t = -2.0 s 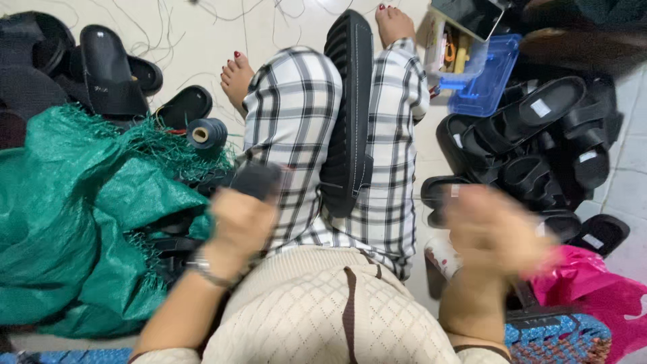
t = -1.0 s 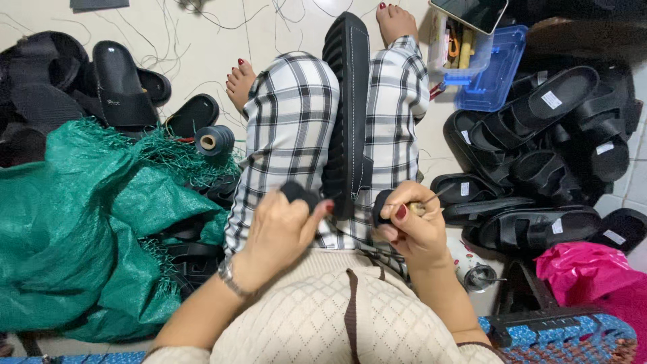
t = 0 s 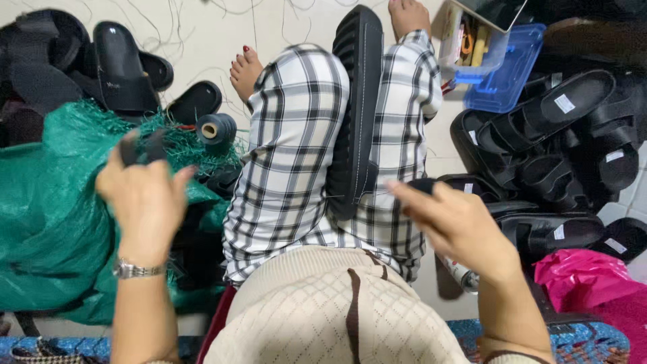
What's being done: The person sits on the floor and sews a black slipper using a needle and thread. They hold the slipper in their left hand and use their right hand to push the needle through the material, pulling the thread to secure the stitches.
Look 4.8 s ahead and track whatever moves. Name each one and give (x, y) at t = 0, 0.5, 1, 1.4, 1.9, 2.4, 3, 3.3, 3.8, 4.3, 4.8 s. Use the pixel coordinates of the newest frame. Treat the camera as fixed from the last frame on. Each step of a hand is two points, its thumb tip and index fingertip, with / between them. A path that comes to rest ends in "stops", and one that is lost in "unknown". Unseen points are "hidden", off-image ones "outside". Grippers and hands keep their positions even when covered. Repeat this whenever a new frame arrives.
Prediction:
black slipper with white stitching: (356, 111) (363, 109) (364, 96) (357, 121) stops
sewing awl with wooden handle: (411, 199) (406, 196) (391, 197) (377, 209) (361, 209) (421, 231) (424, 234) (425, 236) (428, 240) (431, 183) (402, 205)
thin sewing thread: (368, 193) (336, 196) (338, 206) (340, 214) (340, 202) (370, 212) (376, 211) (457, 197) (365, 213) (367, 206) (339, 206)
left hand: (200, 181)/(172, 170) (347, 225)/(345, 145) (361, 208)/(340, 162) (325, 227)/(319, 219) (342, 224)/(331, 213) (342, 232)/(315, 176) (360, 224)/(352, 178) (237, 174)/(213, 152) (323, 265)/(323, 260) (311, 258)/(290, 263) (331, 236)/(328, 142)
right hand: (419, 209)/(397, 184) (400, 210)/(371, 188) (396, 210)/(367, 186) (383, 215)/(377, 204) (375, 218)/(365, 207) (390, 237)/(393, 216) (408, 223)/(396, 211) (516, 187)/(517, 186) (397, 238)/(387, 236) (401, 169)/(400, 172) (395, 213)/(371, 196)

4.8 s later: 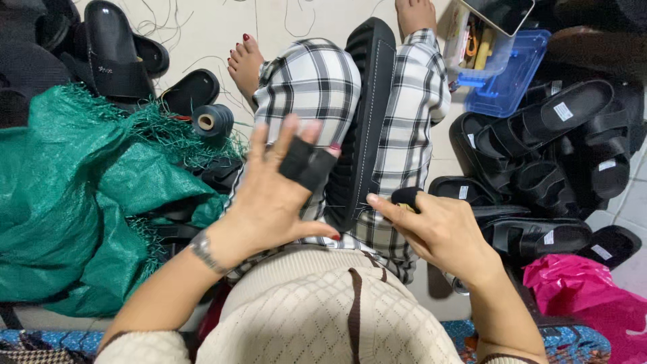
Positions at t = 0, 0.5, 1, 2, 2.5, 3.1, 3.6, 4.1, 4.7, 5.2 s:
sewing awl with wooden handle: (404, 207) (406, 205) hidden hidden (435, 241) (639, 219) (433, 230) (461, 164) (403, 200) (395, 200)
thin sewing thread: (339, 206) (339, 206) (348, 208) (366, 211) (369, 221) (502, 199) (363, 206) (368, 194) (338, 202) (339, 201)
left hand: (331, 235)/(334, 141) (353, 231)/(352, 154) (361, 228)/(337, 169) (356, 225)/(326, 212) (359, 222)/(339, 171) (200, 163)/(187, 168) (338, 243)/(346, 239) (289, 238)/(276, 254) (340, 228)/(349, 146) (358, 226)/(351, 155)
right hand: (397, 214)/(374, 197) (407, 217)/(374, 195) (390, 218)/(366, 194) (420, 250)/(388, 220) (396, 248)/(394, 255) (627, 189)/(631, 178) (392, 234)/(386, 235) (420, 159)/(427, 149) (398, 211)/(372, 192) (397, 216)/(369, 191)

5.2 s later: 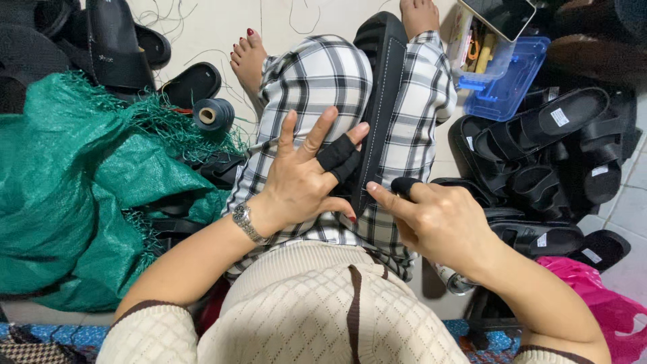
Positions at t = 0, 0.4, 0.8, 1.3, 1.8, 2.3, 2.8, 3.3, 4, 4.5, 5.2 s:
sewing awl with wooden handle: (398, 196) (384, 200) (377, 199) (372, 197) (394, 203) (418, 210) (423, 242) (634, 213) (434, 192) (424, 192) (413, 192)
thin sewing thread: (343, 196) (343, 195) (343, 194) (345, 191) (365, 201) (371, 202) (375, 206) (507, 186) (369, 206) (370, 193) (345, 194)
left hand: (362, 221)/(356, 150) (348, 214)/(338, 178) (341, 213)/(341, 194) (330, 198)/(335, 188) (360, 220)/(342, 182) (368, 219)/(357, 166) (368, 219)/(363, 166) (214, 166)/(196, 169) (347, 213)/(325, 199) (222, 150)/(189, 148) (349, 227)/(359, 143)
right hand: (400, 212)/(373, 187) (389, 211)/(383, 195) (388, 208)/(385, 203) (386, 206)/(375, 196) (429, 238)/(389, 206) (377, 222)/(380, 213) (411, 239)/(404, 233) (627, 182)/(620, 185) (402, 190)/(396, 195) (434, 193)/(422, 170) (409, 209)/(377, 185)

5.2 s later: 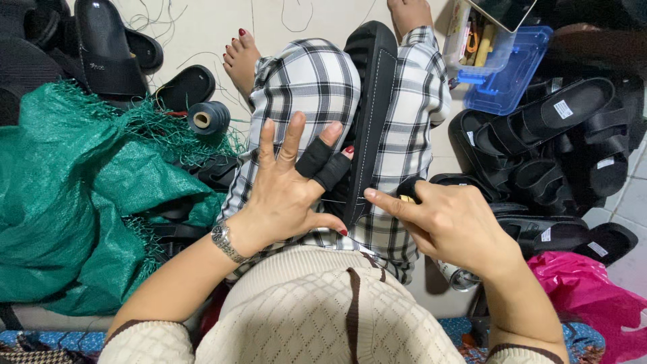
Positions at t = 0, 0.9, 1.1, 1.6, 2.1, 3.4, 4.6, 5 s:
black slipper with white stitching: (369, 123) (364, 130) (364, 130) (363, 127) (368, 126) (361, 136) (361, 136) (352, 145)
sewing awl with wooden handle: (406, 199) (382, 201) (370, 201) (399, 218) (432, 236) (374, 194) (431, 176) (363, 202)
thin sewing thread: (338, 202) (343, 215) (341, 204) (365, 210) (372, 212) (356, 223) (366, 197) (360, 207)
left hand: (343, 234)/(350, 151) (329, 233)/(323, 225) (332, 222)/(337, 206) (347, 224)/(329, 186) (359, 227)/(345, 174) (337, 212)/(333, 198) (324, 249)/(295, 255) (343, 240)/(326, 200)
right hand: (403, 216)/(369, 193) (391, 213)/(385, 203) (382, 213)/(379, 205) (430, 256)/(402, 224) (414, 246)/(400, 246) (399, 207)/(383, 196) (400, 154)/(403, 161) (338, 193)/(368, 147)

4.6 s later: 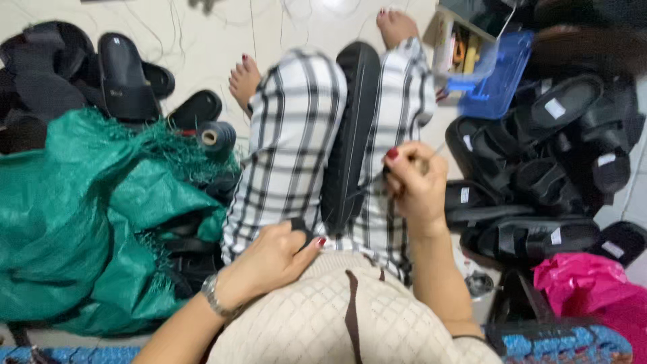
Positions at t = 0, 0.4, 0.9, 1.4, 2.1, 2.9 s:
black slipper with white stitching: (350, 138) (345, 140) (343, 157) (350, 154) (351, 154) (357, 149)
sewing awl with wooden handle: (422, 165) (358, 191) (470, 189) (386, 216) (385, 212) hidden
thin sewing thread: (362, 189) (357, 200) (351, 212) (333, 220) hidden hidden
left hand: (323, 241)/(297, 250) (344, 235)/(326, 199) (256, 226)/(257, 218) (329, 249)/(332, 163) (334, 247)/(336, 165) (340, 245)/(338, 170)
right hand: (391, 146)/(395, 153) (334, 184)/(360, 139) (435, 194)/(442, 178) (378, 230)/(355, 208) (388, 230)/(353, 206) (382, 242)/(356, 209)

